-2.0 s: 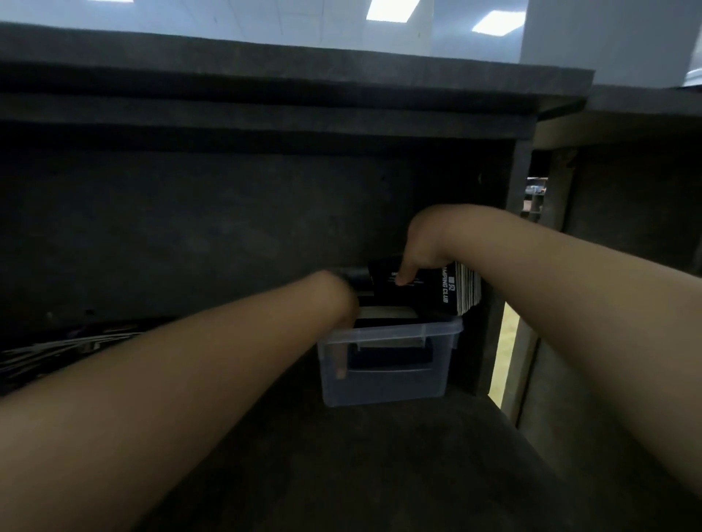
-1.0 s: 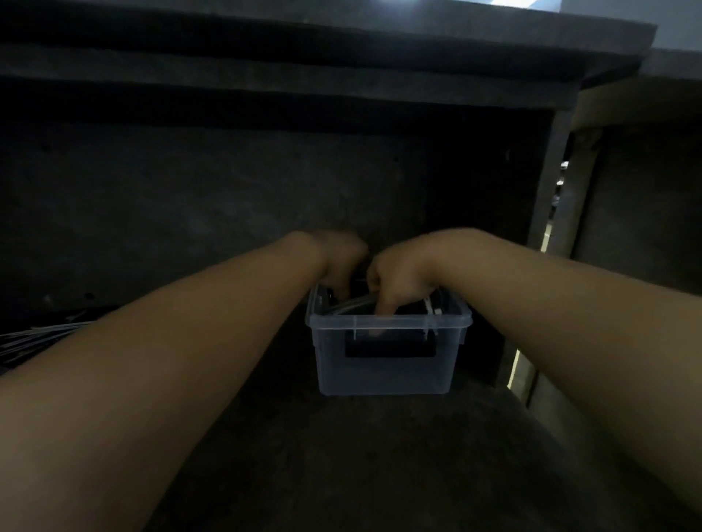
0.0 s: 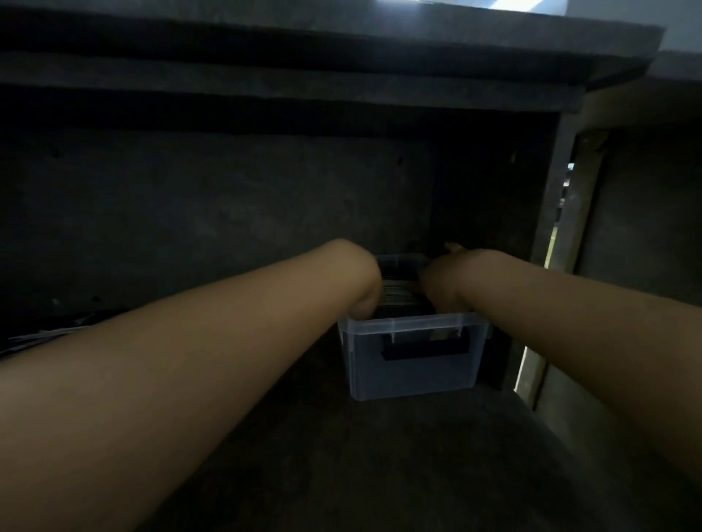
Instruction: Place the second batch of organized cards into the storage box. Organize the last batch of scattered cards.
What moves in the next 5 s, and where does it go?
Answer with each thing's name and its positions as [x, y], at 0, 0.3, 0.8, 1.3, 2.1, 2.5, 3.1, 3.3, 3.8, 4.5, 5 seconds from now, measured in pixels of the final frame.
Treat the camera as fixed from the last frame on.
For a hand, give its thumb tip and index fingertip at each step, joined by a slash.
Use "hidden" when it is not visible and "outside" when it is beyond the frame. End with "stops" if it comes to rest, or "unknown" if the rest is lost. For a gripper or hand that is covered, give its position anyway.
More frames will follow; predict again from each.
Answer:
bunch of black logo cards: hidden hidden hidden hidden hidden hidden [178, 336] [211, 328] [102, 326] [87, 309] [116, 340]
black logo card: hidden hidden hidden hidden hidden hidden hidden hidden hidden [153, 312] [194, 324]
left hand: [348, 310]/[347, 298] [359, 318]/[351, 303] [343, 324]/[357, 295] [365, 323]/[366, 299] [140, 336]/[137, 324] [111, 373]/[110, 332] [107, 377]/[133, 345] [103, 356]/[122, 337] [57, 330]/[66, 333] [35, 312]/[43, 315] [60, 320]/[82, 330]
right hand: [431, 312]/[420, 293] [418, 305]/[413, 289] [430, 335]/[401, 293] [412, 331]/[392, 273] [219, 319]/[214, 304] [181, 356]/[195, 313] [204, 321]/[198, 325] [243, 301]/[247, 285] [146, 326]/[175, 311] [175, 278]/[179, 282] [175, 340]/[175, 323]

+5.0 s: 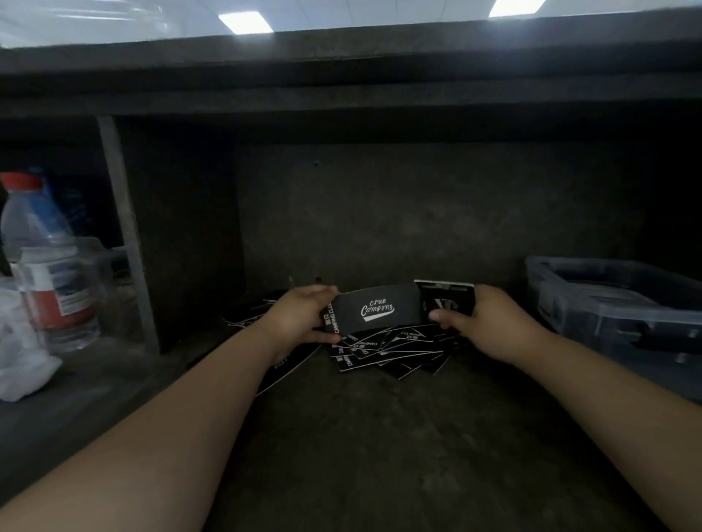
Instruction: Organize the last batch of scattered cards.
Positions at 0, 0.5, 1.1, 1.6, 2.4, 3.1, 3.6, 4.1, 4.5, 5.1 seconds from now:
bunch of black logo cards: [373, 308] [389, 312] [354, 284] [353, 287] [348, 302] [359, 292] [362, 312] [394, 315] [356, 286] [349, 279]
black logo card: hidden hidden [373, 322] [378, 324] [388, 336] [396, 333] [416, 293] hidden hidden hidden
black logo card: hidden hidden hidden hidden hidden hidden hidden hidden [383, 324] [418, 301]
left hand: [338, 288]/[349, 298] [357, 290]/[357, 305] [325, 285]/[323, 278] [323, 286]/[323, 279] [313, 292]/[319, 291] [324, 292]/[333, 288] [331, 296]/[344, 301] [367, 312]/[364, 304] [332, 290]/[329, 266] [321, 289]/[323, 273]
right hand: [428, 313]/[427, 299] [421, 318]/[431, 306] [405, 337]/[396, 311] [412, 336]/[391, 328] [398, 348]/[390, 311] [403, 358]/[388, 301] [420, 301]/[426, 302] [433, 305]/[423, 273] [420, 330]/[414, 316] [439, 302]/[443, 298]

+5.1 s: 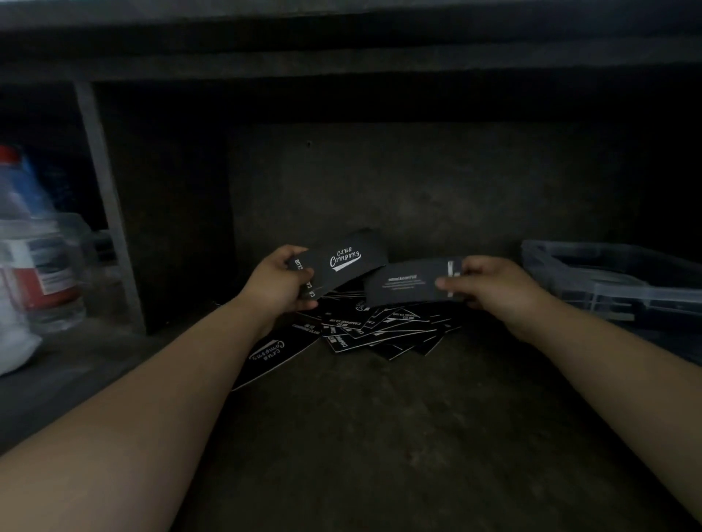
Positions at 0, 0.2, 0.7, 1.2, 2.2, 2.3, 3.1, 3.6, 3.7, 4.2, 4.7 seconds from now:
bunch of black logo cards: [341, 260] [350, 276] [353, 295] [355, 297] [379, 296] [380, 295] [386, 291] [395, 294] [381, 301] [384, 287] [381, 289]
black logo card: [411, 282] [458, 279] [399, 295] [419, 306] hidden hidden hidden hidden hidden hidden hidden
black logo card: [269, 350] [269, 350] [269, 350] [269, 350] [269, 350] [269, 350] [258, 318] [369, 296] [364, 290] hidden hidden
left hand: [313, 270]/[315, 254] [320, 282]/[325, 263] [325, 277]/[349, 275] [328, 247]/[350, 275] [335, 283]/[336, 280] [319, 307]/[294, 301] [289, 298]/[299, 292] [326, 283]/[317, 280] [321, 281]/[308, 279] [275, 321]/[228, 299] [275, 320]/[248, 298]
right hand: [433, 283]/[437, 279] [471, 234]/[470, 238] [410, 303]/[411, 245] [411, 301]/[424, 300] [412, 289]/[415, 288] [413, 289]/[416, 289] [420, 286]/[425, 283] [419, 286]/[414, 284] [413, 283]/[408, 283] [422, 287]/[421, 269] [416, 295]/[415, 285]

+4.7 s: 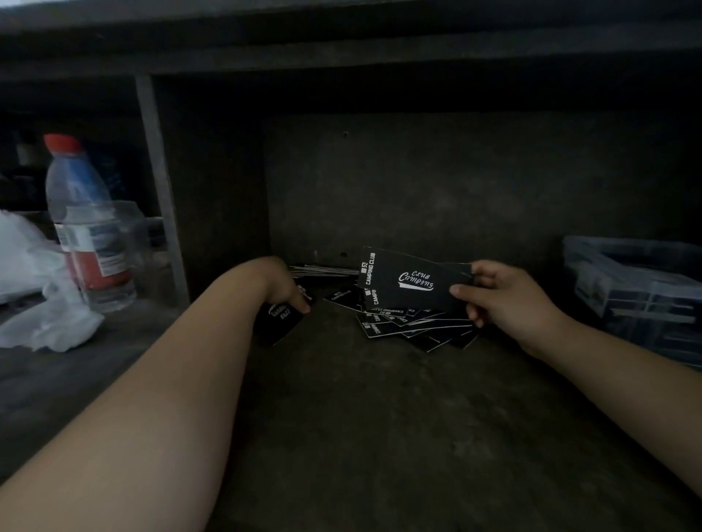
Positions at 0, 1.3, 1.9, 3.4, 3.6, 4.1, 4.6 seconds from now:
bunch of black logo cards: [416, 282] [405, 294] [381, 257] [380, 253] [383, 257] [384, 260] [378, 254]
black logo card: hidden hidden hidden [447, 308] [447, 306] [448, 303] [476, 285]
left hand: [310, 309]/[283, 286] [377, 299]/[367, 281] [353, 265]/[356, 260] [353, 261]/[353, 253] [355, 265]/[357, 259] [358, 267]/[358, 263] [351, 261]/[352, 254]
right hand: [451, 289]/[450, 279] [448, 278]/[436, 271] [430, 312]/[425, 299] [453, 317]/[459, 289] [455, 315]/[461, 287] [455, 315]/[459, 291] [500, 298]/[491, 274]

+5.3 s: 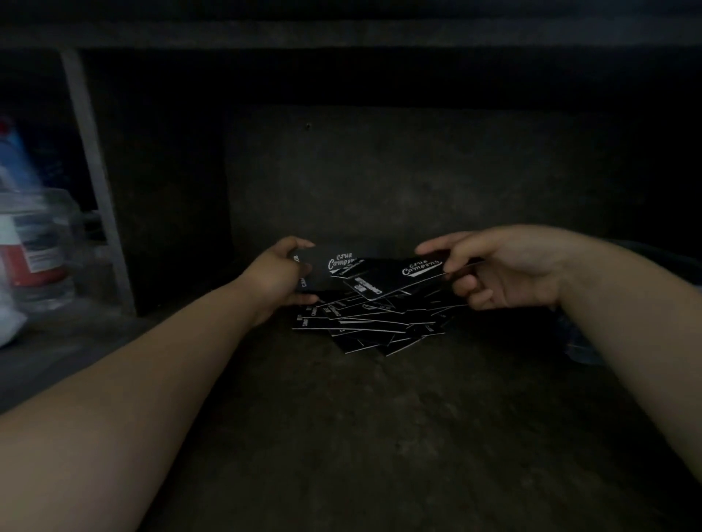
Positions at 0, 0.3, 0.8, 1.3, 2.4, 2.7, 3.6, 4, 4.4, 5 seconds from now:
bunch of black logo cards: [342, 262] [334, 276] [370, 285] [352, 276] [345, 275] [324, 274] [339, 276] [337, 273] [339, 281] [369, 284]
fan of black logo cards: hidden hidden hidden hidden [442, 208] [422, 249] [422, 257] [407, 266] [400, 266] [444, 233]
black logo card: hidden hidden hidden hidden [432, 268] [390, 296] [380, 330] stops
left hand: [310, 266]/[320, 249] [333, 248]/[337, 256] [342, 283]/[345, 240] [322, 277]/[333, 257] [319, 278]/[331, 259] [319, 282]/[332, 262] [324, 278]/[337, 258] [351, 279]/[346, 250] [352, 287]/[354, 267] [339, 280]/[350, 264]
right hand: [444, 275]/[413, 254] [420, 286]/[418, 240] [393, 300]/[392, 256] [401, 313]/[400, 292] [483, 207]/[472, 206] [433, 264]/[439, 231] [444, 246]/[442, 243] [414, 276]/[418, 265] [407, 276]/[406, 267] [441, 251]/[444, 242]

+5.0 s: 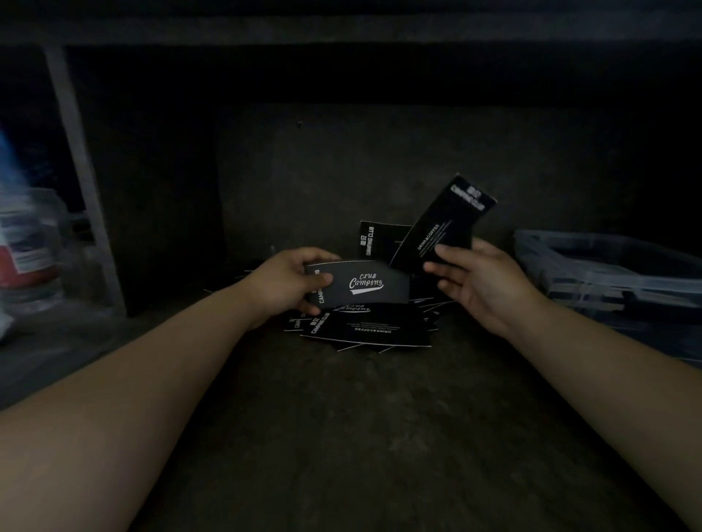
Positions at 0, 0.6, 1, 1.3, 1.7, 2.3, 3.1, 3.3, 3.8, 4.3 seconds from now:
bunch of black logo cards: [362, 282] [361, 282] [343, 280] [333, 281] [336, 282] [357, 278] [358, 280] [348, 272] [344, 273] [342, 274]
fan of black logo cards: [437, 230] [423, 230] [404, 229] [401, 273] [389, 280] hidden hidden hidden hidden hidden
few black logo cards: hidden hidden hidden hidden hidden hidden [350, 314] [351, 312] [364, 311] [398, 305]
left hand: [332, 278]/[343, 262] [327, 259]/[341, 263] [325, 269]/[339, 265] [325, 267]/[341, 263] [341, 260]/[343, 265] [319, 279]/[326, 262] [325, 280]/[332, 270] [317, 269]/[324, 261] [314, 270]/[321, 259] [311, 270]/[318, 260]
right hand: [433, 248]/[436, 239] [436, 247]/[459, 203] [418, 252]/[415, 244] [423, 278]/[423, 255] [416, 277]/[419, 264] [413, 345]/[400, 318] [379, 302]/[399, 292] [374, 330]/[375, 302] [393, 331]/[390, 299] [433, 305]/[421, 295]

